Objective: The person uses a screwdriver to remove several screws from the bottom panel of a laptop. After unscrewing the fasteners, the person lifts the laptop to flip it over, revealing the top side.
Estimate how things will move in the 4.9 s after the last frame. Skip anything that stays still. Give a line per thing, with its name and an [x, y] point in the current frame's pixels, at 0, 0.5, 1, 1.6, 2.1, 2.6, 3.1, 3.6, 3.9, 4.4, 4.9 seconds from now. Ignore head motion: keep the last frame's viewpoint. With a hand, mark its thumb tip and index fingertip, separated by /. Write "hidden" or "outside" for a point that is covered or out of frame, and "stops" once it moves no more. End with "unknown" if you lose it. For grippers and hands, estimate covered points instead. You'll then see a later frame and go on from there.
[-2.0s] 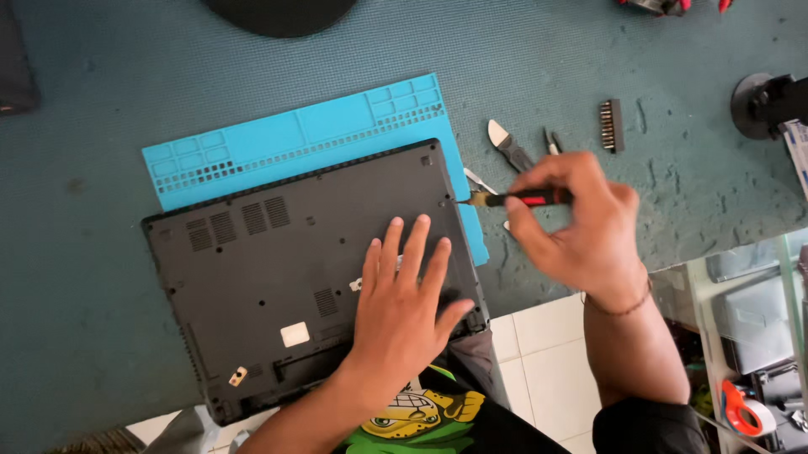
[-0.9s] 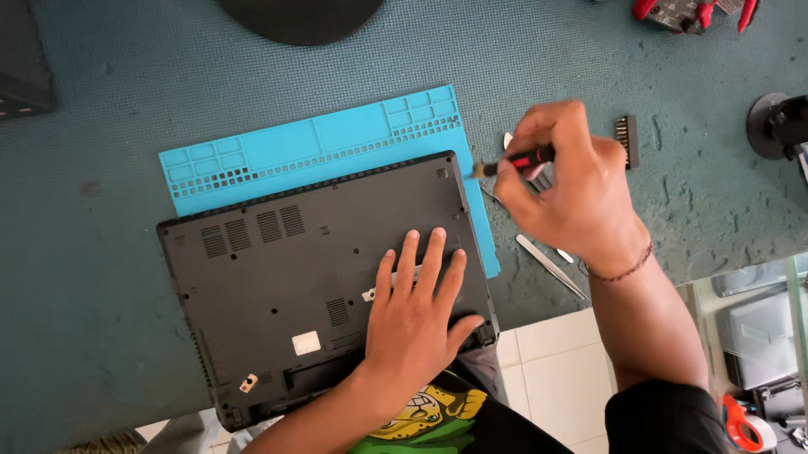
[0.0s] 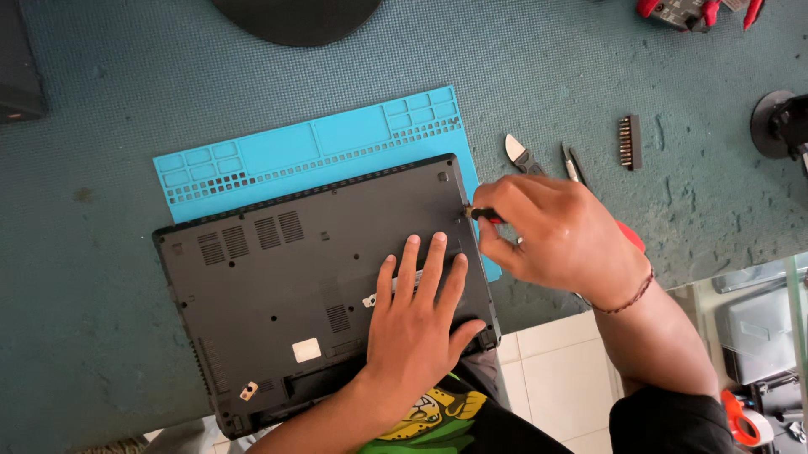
right hand: [489, 212]/[486, 204] [486, 220]/[479, 216] [482, 224]/[508, 222] [465, 209]/[518, 219] [474, 225]/[491, 206] [470, 220]/[509, 217] [468, 215]/[511, 217] [472, 224]/[505, 215] [471, 218]/[515, 220] [470, 218]/[495, 168] [480, 223]/[505, 206]

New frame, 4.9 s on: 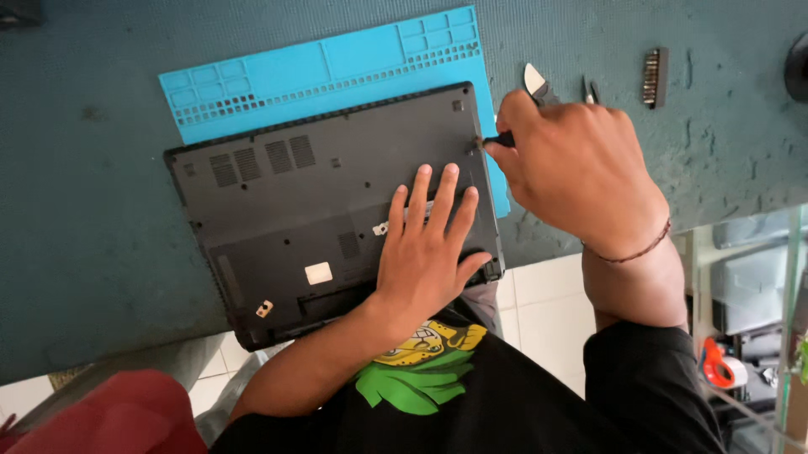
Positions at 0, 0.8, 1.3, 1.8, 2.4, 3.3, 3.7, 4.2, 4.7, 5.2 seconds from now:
black and red screwdriver: [500, 140] [504, 137] [508, 136] [530, 155] [484, 207] [442, 240] [434, 251] [432, 263] [435, 268] [412, 249]
left hand: [489, 253]/[474, 190] [488, 253]/[474, 188] [489, 253]/[474, 189] [479, 240]/[446, 172] [412, 234]/[415, 229] [372, 267]/[378, 267] [365, 275]/[365, 274] [363, 294]/[358, 295] [362, 300]/[366, 300] [336, 295]/[333, 301]
right hand: [498, 147]/[526, 129] [501, 141]/[540, 127] [503, 147]/[537, 124] [520, 157]/[547, 150] [480, 187]/[489, 229] [448, 230]/[447, 244] [438, 231]/[451, 269] [436, 246]/[447, 266] [437, 263]/[443, 259] [423, 225]/[420, 240]

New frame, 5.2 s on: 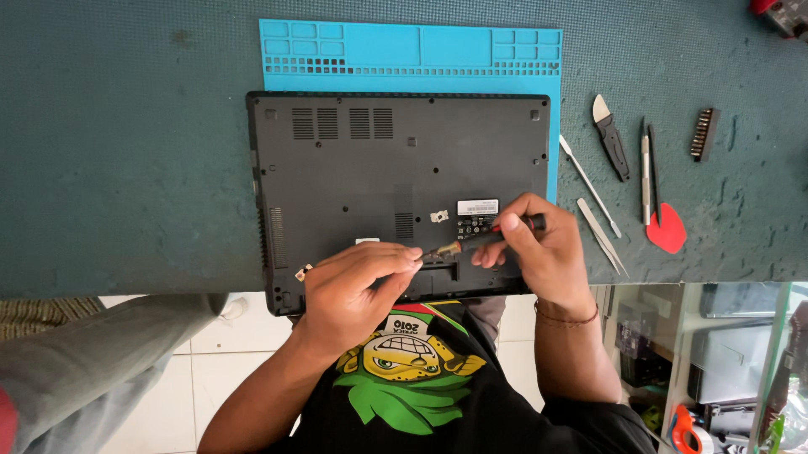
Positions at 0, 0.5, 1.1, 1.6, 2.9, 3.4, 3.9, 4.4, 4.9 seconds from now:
black and red screwdriver: [486, 237] [489, 236] [541, 210] [652, 79] [602, 82] [596, 83] [599, 83] [605, 78] [601, 84]
left hand: [415, 263]/[414, 267] [413, 256]/[420, 265] [462, 242]/[461, 193] [527, 161]/[515, 88] [549, 185]/[551, 106] [547, 186]/[551, 116] stops
right hand: [506, 215]/[493, 231] [495, 235]/[496, 222] [541, 217]/[559, 201] [646, 88]/[685, 52] [592, 88]/[613, 62] [598, 91]/[607, 56] [588, 87]/[626, 81] [585, 70]/[638, 79] [589, 82]/[633, 82]

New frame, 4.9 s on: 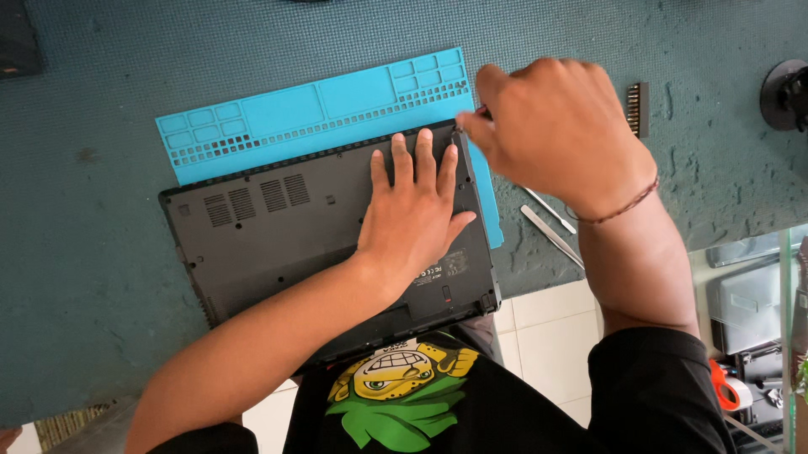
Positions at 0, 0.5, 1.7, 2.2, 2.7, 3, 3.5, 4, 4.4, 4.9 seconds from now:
right hand: [468, 115]/[512, 105] [482, 131]/[497, 109] [462, 121]/[508, 99] [483, 126]/[475, 94] [460, 110]/[505, 104] [473, 127]/[498, 105] [463, 108]/[511, 105] [459, 114]/[511, 101] [484, 123]/[478, 106] [485, 120]/[480, 106]

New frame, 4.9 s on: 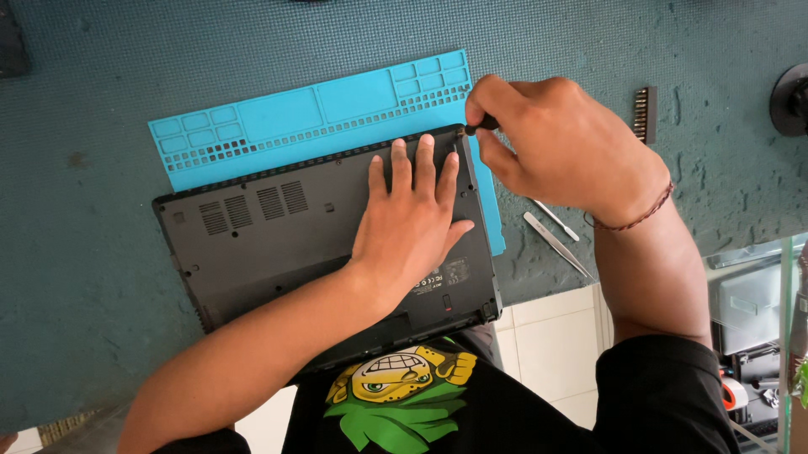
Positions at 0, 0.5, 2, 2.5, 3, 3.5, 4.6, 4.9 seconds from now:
black and red screwdriver: [484, 124] [476, 126] [483, 124] [488, 118] [605, 140] [597, 225] [538, 206] [483, 233]
left hand: [469, 222]/[454, 154] [469, 222]/[453, 154] [469, 221]/[455, 154] [468, 221]/[453, 154] [471, 222]/[455, 155] [482, 171]/[489, 188] [482, 245]/[492, 229] [408, 279]/[398, 276]
right hand: [489, 130]/[484, 116] [491, 136]/[473, 121] [469, 130]/[519, 116] [476, 130]/[501, 105] [628, 109]/[638, 123] [582, 190]/[579, 177] [575, 173]/[569, 174] [497, 220]/[520, 208]

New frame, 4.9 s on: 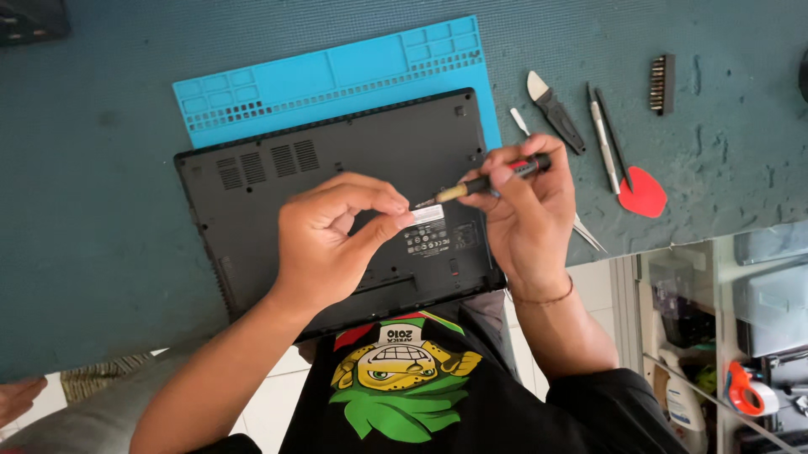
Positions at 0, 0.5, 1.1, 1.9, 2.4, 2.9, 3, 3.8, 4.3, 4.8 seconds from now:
black and red screwdriver: [486, 182] [451, 201] [431, 205] [336, 88] [324, 88] [340, 82] [336, 87] [313, 103] [324, 103] [333, 96]
left hand: [409, 218]/[398, 212] [374, 228]/[354, 217] [357, 229]/[331, 217] [325, 184]/[322, 110] [290, 133]/[296, 134] [312, 155]/[312, 107] [322, 168]/[317, 120] [325, 175]/[323, 122] stops
right hand: [499, 167]/[523, 156] [462, 194]/[497, 180] [443, 193]/[465, 186] [336, 94]/[329, 55] [325, 96]/[341, 51] [335, 80]/[339, 51] [335, 85]/[327, 57] [309, 110]/[296, 93] [306, 111]/[349, 95] [305, 95]/[357, 85]

